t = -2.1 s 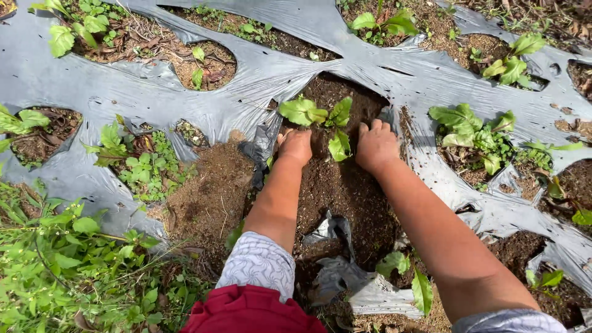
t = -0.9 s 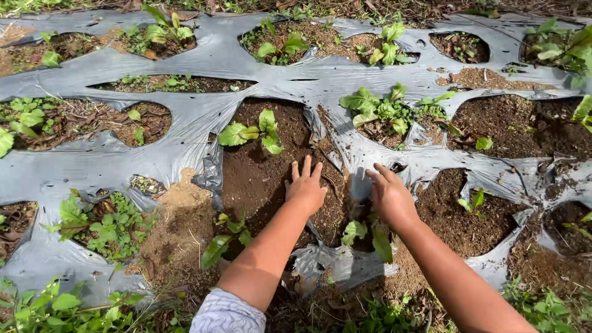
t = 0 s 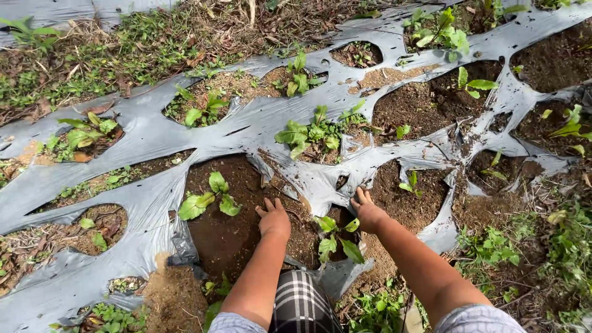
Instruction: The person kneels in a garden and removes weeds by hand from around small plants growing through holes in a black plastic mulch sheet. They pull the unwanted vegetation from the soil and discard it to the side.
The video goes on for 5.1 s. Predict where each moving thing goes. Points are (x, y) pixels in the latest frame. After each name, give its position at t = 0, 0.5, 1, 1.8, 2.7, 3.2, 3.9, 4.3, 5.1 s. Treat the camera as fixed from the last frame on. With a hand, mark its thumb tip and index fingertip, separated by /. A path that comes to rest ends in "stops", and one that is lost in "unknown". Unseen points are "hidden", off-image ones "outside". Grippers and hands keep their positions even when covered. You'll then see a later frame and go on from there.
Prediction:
bunch of weeds with long leaves and soil: (352, 117) (352, 117) (352, 117) (352, 117) (352, 117) (352, 117) (352, 117) (352, 117) (390, 109)
left hand: (280, 224)/(276, 201) (281, 223)/(277, 201) (277, 223)/(269, 202) (388, 139)/(390, 121) (385, 121)/(370, 116) (387, 130)/(388, 130) (351, 147)/(348, 140) (352, 150)/(346, 138) (346, 132)/(345, 124)
right hand: (363, 226)/(353, 201) (364, 229)/(355, 204) (367, 209)/(356, 201) (421, 128)/(413, 107) (397, 129)/(403, 120) (415, 131)/(415, 128) (356, 133)/(358, 121) (364, 128)/(362, 126) (380, 116)/(381, 114)

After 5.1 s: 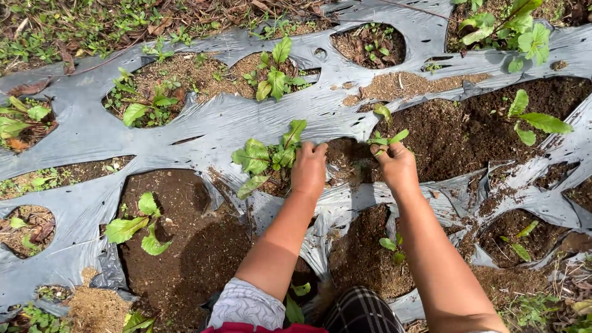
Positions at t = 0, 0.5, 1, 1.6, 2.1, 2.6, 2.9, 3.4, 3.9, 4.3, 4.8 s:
bunch of weeds with long leaves and soil: (387, 142) (344, 146) (351, 157) (381, 152) (306, 170) (312, 169) (314, 182) (313, 160) (300, 184) (298, 164) (292, 185)
left hand: (323, 158)/(325, 146) (321, 158)/(320, 155) (335, 169)/(337, 164) (332, 179)/(332, 174) (280, 192)/(278, 183) (274, 195)/(272, 186) (286, 202)/(286, 193) (276, 182)/(268, 172) (277, 192)/(277, 182) (260, 172)/(259, 160) (270, 160)/(265, 155)
right hand: (373, 147)/(375, 143) (343, 158)/(342, 149) (362, 161)/(356, 150) (370, 157)/(371, 153) (318, 170)/(311, 157) (316, 173)/(314, 162) (315, 192)/(314, 179) (316, 171)/(316, 160) (306, 197)/(300, 179) (297, 165)/(288, 145) (298, 155)/(291, 147)

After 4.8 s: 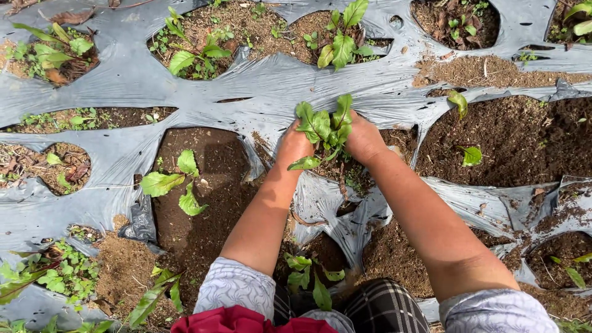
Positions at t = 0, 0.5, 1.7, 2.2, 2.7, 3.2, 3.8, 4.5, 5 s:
bunch of weeds with long leaves and soil: (336, 168) (326, 191) (326, 191) (336, 182) (338, 176) (335, 172) (341, 170) (348, 168) (344, 173)
left hand: (316, 138)/(312, 132) (317, 153)/(312, 154) (319, 159)/(314, 149) (329, 187)/(329, 161) (324, 180)/(320, 157) (321, 177)/(319, 153) (324, 178)/(327, 157) (323, 185)/(319, 164) (316, 167)/(307, 158)
right hand: (350, 137)/(343, 127) (364, 185)/(348, 163) (344, 157)/(345, 145) (346, 191)/(345, 175) (352, 173)/(339, 160) (346, 169)/(343, 154) (340, 181)/(340, 161) (347, 192)/(350, 184) (357, 170)/(356, 163)

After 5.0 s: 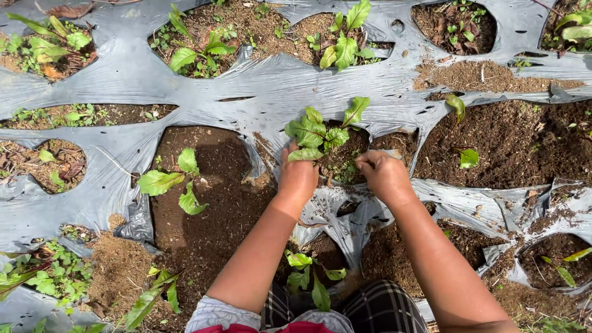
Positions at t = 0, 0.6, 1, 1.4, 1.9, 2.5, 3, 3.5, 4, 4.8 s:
bunch of weeds with long leaves and soil: (345, 172) (334, 164) (343, 165) (331, 175) (335, 170) (335, 163) (340, 162) (351, 205) (336, 236) outside
left hand: (319, 165)/(310, 156) (335, 165)/(319, 139) (341, 174)/(332, 161) (314, 175)/(306, 158) (309, 156)/(298, 142) (329, 165)/(329, 154) (335, 174)/(331, 156) (342, 213)/(333, 205) (335, 243)/(323, 229) outside
right hand: (358, 169)/(357, 163) (338, 170)/(343, 151) (350, 173)/(349, 156) (340, 181)/(351, 153) (342, 173)/(350, 158) (338, 175)/(342, 158) (343, 178)/(346, 163) (362, 226)/(362, 215) (348, 270)/(345, 246) outside

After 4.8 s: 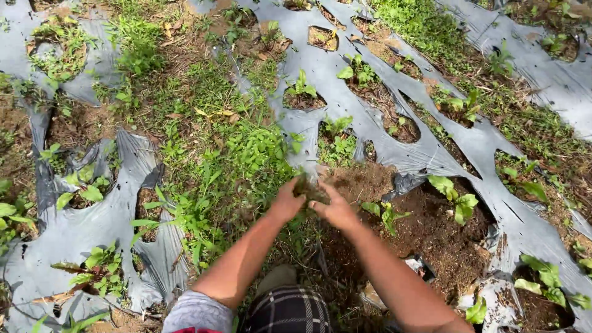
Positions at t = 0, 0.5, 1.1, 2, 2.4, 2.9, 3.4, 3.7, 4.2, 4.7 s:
clump of small-leaved weeds: (338, 151) (338, 151) (338, 151) (338, 151) (348, 156) (340, 156) (341, 155) (348, 153) (350, 172) (360, 166)
left hand: (309, 195)/(300, 179) (270, 205)/(268, 197) (289, 173)/(291, 165) (290, 119)/(293, 125) (330, 145)/(332, 144) (328, 147)/(326, 149) (336, 142)/(338, 143) (333, 140)/(335, 141) (321, 141)/(324, 141) (323, 148)/(328, 148)
right hand: (309, 207)/(321, 187) (364, 232)/(360, 227) (325, 188)/(323, 187) (331, 150)/(334, 144) (342, 168)/(344, 166) (335, 159)/(347, 162) (334, 155)/(344, 164) (344, 143)/(352, 153) (346, 173)/(354, 170) (360, 167)/(361, 161)

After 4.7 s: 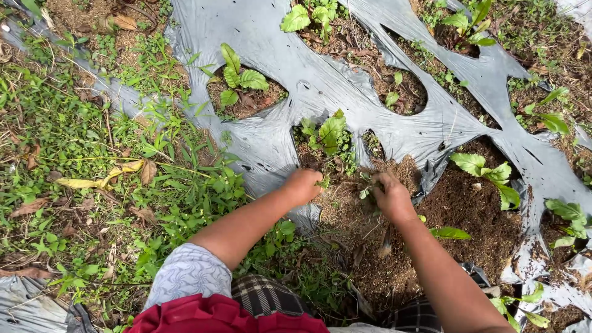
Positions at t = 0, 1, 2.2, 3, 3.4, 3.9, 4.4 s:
clump of small-leaved weeds: (368, 188) (351, 220) (324, 178) (339, 187) (320, 176) (327, 174) (343, 196)
left hand: (317, 190)/(321, 184) (314, 166)/(309, 158) (294, 173)/(296, 166) (311, 184)/(318, 179) (307, 182)/(316, 161) (319, 182)/(321, 165) (315, 201)/(321, 173)
right hand: (373, 194)/(370, 183) (358, 229)/(355, 210) (325, 186)/(327, 168) (342, 203)/(339, 183) (330, 183)/(326, 172) (331, 185)/(330, 168) (346, 226)/(355, 187)

